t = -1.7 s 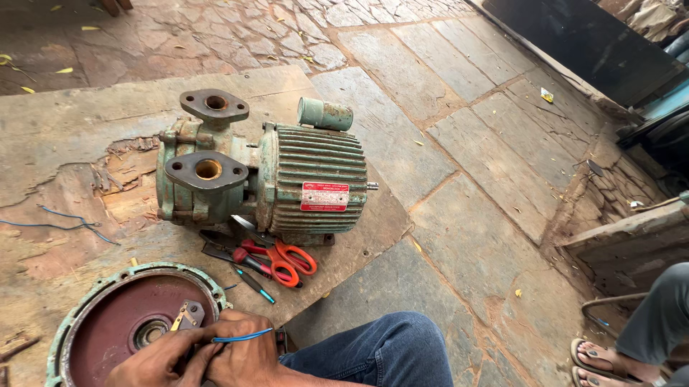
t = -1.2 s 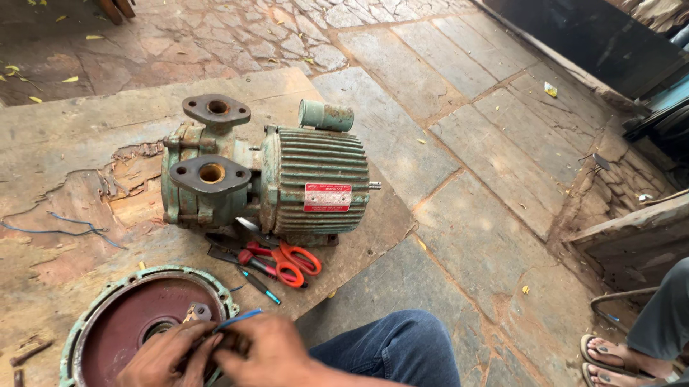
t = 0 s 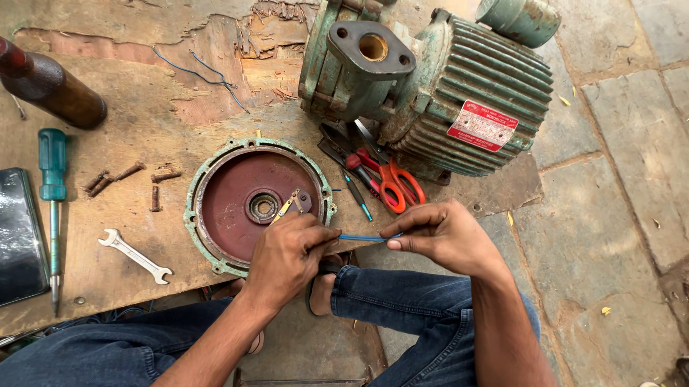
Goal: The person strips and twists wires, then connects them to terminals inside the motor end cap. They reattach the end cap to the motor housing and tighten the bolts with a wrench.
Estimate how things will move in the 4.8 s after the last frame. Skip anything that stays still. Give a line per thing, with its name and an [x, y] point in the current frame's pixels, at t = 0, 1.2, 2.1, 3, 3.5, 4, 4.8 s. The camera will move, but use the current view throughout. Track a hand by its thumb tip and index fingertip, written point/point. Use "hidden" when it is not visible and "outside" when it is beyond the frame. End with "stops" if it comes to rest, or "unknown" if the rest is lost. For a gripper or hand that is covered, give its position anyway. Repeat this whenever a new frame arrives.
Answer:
bunch of hand tools (red pliers, orange scissors, file): [375, 172] [360, 159] [358, 164] [353, 170] [362, 175] [312, 111] [184, 44]
blue wires with yellow sleeve: [355, 238] [333, 257] stops
left hand: [332, 241]/[335, 233] [245, 191]/[240, 181] outside outside outside outside [1, 124]/[30, 125]
right hand: [391, 247]/[386, 233] [364, 193]/[376, 154] [370, 203]/[384, 185] [378, 216]/[382, 195] [388, 209]/[389, 193] [318, 134]/[338, 130] [268, 86]/[279, 38]

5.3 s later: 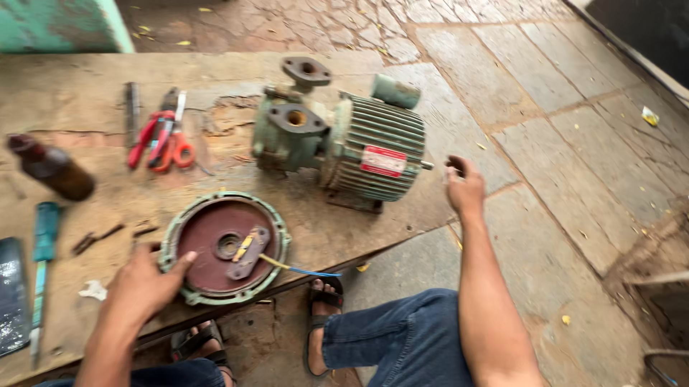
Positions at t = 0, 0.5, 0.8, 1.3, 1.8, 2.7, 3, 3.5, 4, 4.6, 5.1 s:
round green and maroon motor end cap: [226, 247] [230, 254] [202, 260] [174, 255] [177, 247] [185, 249] stops
green finned pump motor: [350, 143] [357, 153] [350, 155] [360, 183] [378, 202] [382, 186] [379, 177] [370, 172] stops
left hand: [192, 256]/[153, 247] [197, 237]/[168, 240] [171, 242]/[134, 228] [145, 236]/[106, 244] [144, 228]/[105, 242] [350, 208]/[342, 186] [339, 204]/[340, 180] [307, 140]/[313, 132] [343, 257]/[342, 241] [346, 263]/[343, 242] [349, 262]/[346, 240]
right hand: [452, 168]/[452, 155] [438, 191]/[429, 175] [437, 190]/[434, 178] [416, 244]/[428, 237] [357, 276]/[368, 287] [439, 161]/[409, 163] [436, 163]/[402, 166] [425, 177]/[397, 169] [369, 260]/[380, 248] [362, 249]/[370, 245] [364, 245]/[376, 243]

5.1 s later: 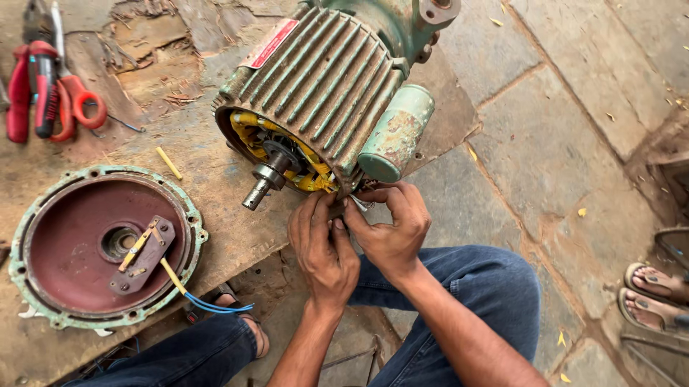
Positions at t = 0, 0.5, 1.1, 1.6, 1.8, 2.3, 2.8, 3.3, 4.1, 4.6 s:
round green and maroon motor end cap: [108, 246] [108, 246] [112, 252] [141, 241] [144, 243] [153, 257] [221, 227] [247, 231] [210, 269] [230, 256]
blue wires with yellow sleeve: [194, 300] [194, 300] [194, 300] [205, 310] [194, 318] [200, 284] [330, 188] [359, 200] [342, 296] [354, 276]
left hand: [335, 222]/[327, 196] [278, 255]/[267, 240] [18, 271]/outside outside outside [61, 299]/[102, 250] [104, 291]/[129, 223] [144, 272]/[152, 211] [74, 289]/[137, 189] [130, 247]/[150, 165]
right hand: [352, 200]/[367, 196] [355, 196]/[377, 195] [280, 270]/[276, 250] [211, 269]/[184, 258] [212, 277]/[182, 264] [209, 295]/[172, 276] [279, 262]/[284, 238] [310, 261]/[314, 248] [296, 299]/[296, 275] [316, 282]/[314, 265]

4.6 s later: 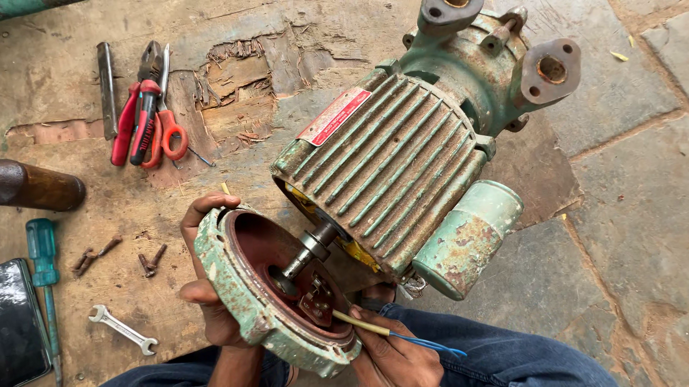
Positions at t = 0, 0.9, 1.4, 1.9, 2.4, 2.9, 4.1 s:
round green and maroon motor end cap: [277, 290] [293, 272] [304, 269] [319, 249] [319, 239] [322, 236] [295, 224]
blue wires with yellow sleeve: [396, 334] [407, 309] [424, 289] stops
left hand: [183, 298]/[218, 201] [234, 253]/[235, 193] [241, 254]/[239, 197] [273, 214]/[255, 181] [268, 220]/[257, 180] [273, 210]/[258, 177] [298, 249]/[235, 168]
right hand: [358, 324]/[357, 309] [368, 327]/[374, 300] [370, 329]/[376, 303] [357, 314]/[368, 300] [363, 296]/[374, 285] [363, 295]/[377, 281] [345, 291]/[368, 277]

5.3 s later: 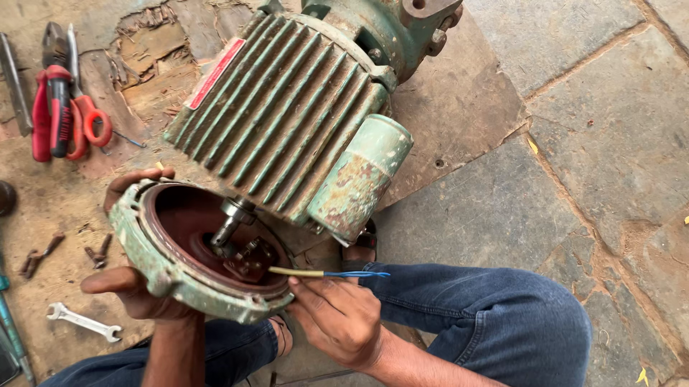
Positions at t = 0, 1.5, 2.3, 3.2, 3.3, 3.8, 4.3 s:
round green and maroon motor end cap: [202, 250] [192, 285] [213, 258] [198, 264] stops
blue wires with yellow sleeve: [328, 274] [286, 267] [281, 254] [294, 243] [306, 239] [286, 235] [303, 232]
left hand: [84, 291]/[140, 185] [119, 252]/[125, 225] [142, 241]/[121, 220] [287, 264]/[281, 242] [288, 257]/[286, 240] [270, 247]/[274, 232] [291, 239]/[291, 232]
right hand: [295, 306]/[296, 283] [307, 248]/[300, 241] [297, 234]/[296, 229] [298, 235]/[294, 230] [299, 238]/[296, 233] [333, 240]/[349, 230] [332, 230]/[368, 223]

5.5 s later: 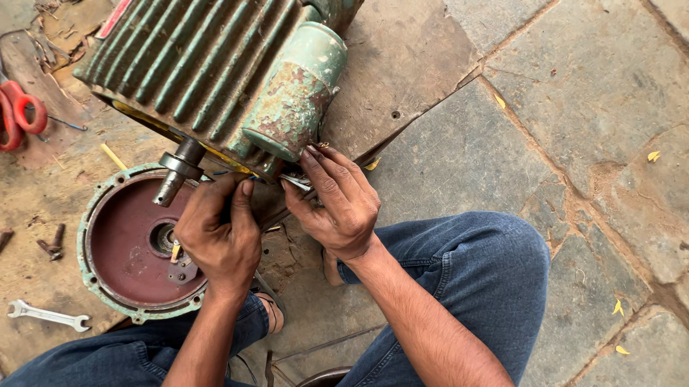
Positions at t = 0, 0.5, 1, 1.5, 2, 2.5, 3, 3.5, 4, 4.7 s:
blue wires with yellow sleeve: [250, 177] [250, 183] [251, 184] [246, 183] [248, 182] [245, 182] [249, 182] [247, 180] [246, 219] [251, 219]
left hand: [245, 182]/[243, 181] [249, 184]/[249, 183] [243, 192]/[245, 185] [237, 188]/[233, 179] [235, 190]/[232, 180] [235, 188]/[232, 180] [236, 186]/[233, 178] [236, 185]/[234, 177] [230, 212]/[232, 208] [236, 210]/[238, 203]
right hand: [286, 178]/[306, 153] [284, 180]/[301, 157] [286, 183]/[304, 157] [274, 184]/[307, 161] [283, 187]/[299, 178] [279, 188]/[296, 180] [277, 192]/[296, 181] [280, 188]/[296, 182] [285, 176]/[300, 191] [277, 177]/[282, 185]

